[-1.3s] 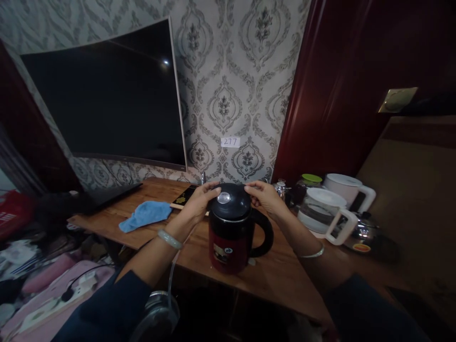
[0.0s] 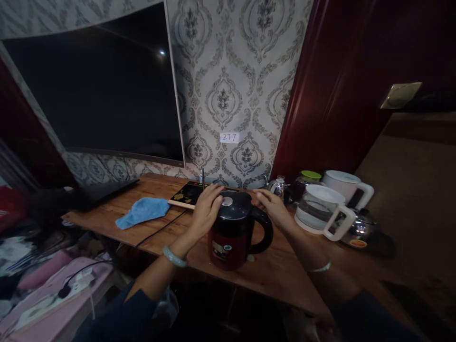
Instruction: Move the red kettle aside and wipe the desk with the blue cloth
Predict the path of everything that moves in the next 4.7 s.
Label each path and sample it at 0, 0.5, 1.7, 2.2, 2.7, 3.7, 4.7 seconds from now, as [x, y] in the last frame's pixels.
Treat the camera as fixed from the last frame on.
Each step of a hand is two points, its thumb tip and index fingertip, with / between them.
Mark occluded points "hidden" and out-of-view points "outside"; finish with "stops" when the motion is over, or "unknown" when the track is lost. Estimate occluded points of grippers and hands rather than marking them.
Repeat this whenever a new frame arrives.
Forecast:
red kettle with black handle: [231, 237] [228, 233] [273, 206] [277, 200] [277, 200] [281, 204] [281, 204]
black kettle lid: [232, 203] [229, 201] [276, 181] [280, 176] [280, 177] [283, 182] [283, 182]
right hand: [254, 193]/[251, 194] [254, 223]/[256, 225] [300, 200]/[299, 200] [302, 207]/[301, 204] [305, 206]/[307, 209] [256, 247]/[258, 246] [255, 245]/[256, 250]

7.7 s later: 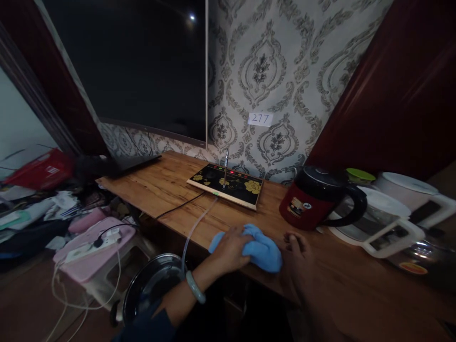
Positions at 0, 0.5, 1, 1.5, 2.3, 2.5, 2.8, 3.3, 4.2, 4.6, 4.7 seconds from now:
blue cloth: [253, 247] [225, 229] [198, 207] [242, 202] [246, 178] [247, 175] [264, 188] [255, 195] [267, 254] [242, 253] [238, 240]
left hand: [250, 256]/[256, 245] [227, 245]/[228, 233] [197, 216]/[197, 209] [229, 209]/[230, 200] unknown
right hand: [290, 235]/[286, 235] [270, 231]/[267, 235] [269, 231]/[265, 236] [270, 232]/[264, 234] [269, 234]/[260, 238] [269, 234]/[259, 239] [271, 233]/[261, 237] [274, 232]/[267, 235] [289, 250]/[280, 248] [247, 266]/[248, 243] [246, 256]/[245, 232]

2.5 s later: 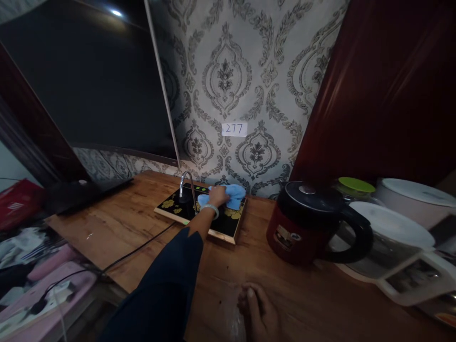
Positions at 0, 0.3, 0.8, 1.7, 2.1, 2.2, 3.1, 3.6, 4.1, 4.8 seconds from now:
blue cloth: [227, 197] [246, 212] [233, 226] [247, 317] [202, 334] [194, 314] [195, 257] [227, 322] [302, 305] [199, 314]
left hand: [232, 196]/[229, 190] [245, 215]/[250, 209] [232, 234]/[232, 222] outside/[254, 328] outside/[207, 322] [187, 331]/[198, 298] [154, 256]/[160, 260] [158, 254]/[160, 260] [161, 251]/[162, 254] [130, 266]/[138, 265]
right hand: [250, 288]/[240, 290] [252, 285]/[244, 287] [257, 285]/[250, 284] [276, 319]/[267, 310] outside/[214, 318] outside/[206, 304] [175, 273]/[188, 244] outside/[223, 324] [296, 316]/[302, 285] [209, 328]/[205, 293]

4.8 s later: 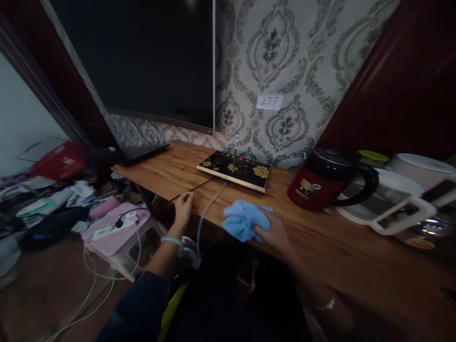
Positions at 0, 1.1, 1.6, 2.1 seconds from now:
blue cloth: [245, 219] [172, 194] [170, 172] hidden
left hand: [193, 192]/[195, 195] [165, 189]/[164, 183] [171, 179]/[161, 172] unknown
right hand: [253, 225]/[247, 211] [195, 219]/[197, 191] [276, 222]/[276, 213] [277, 224]/[274, 217]

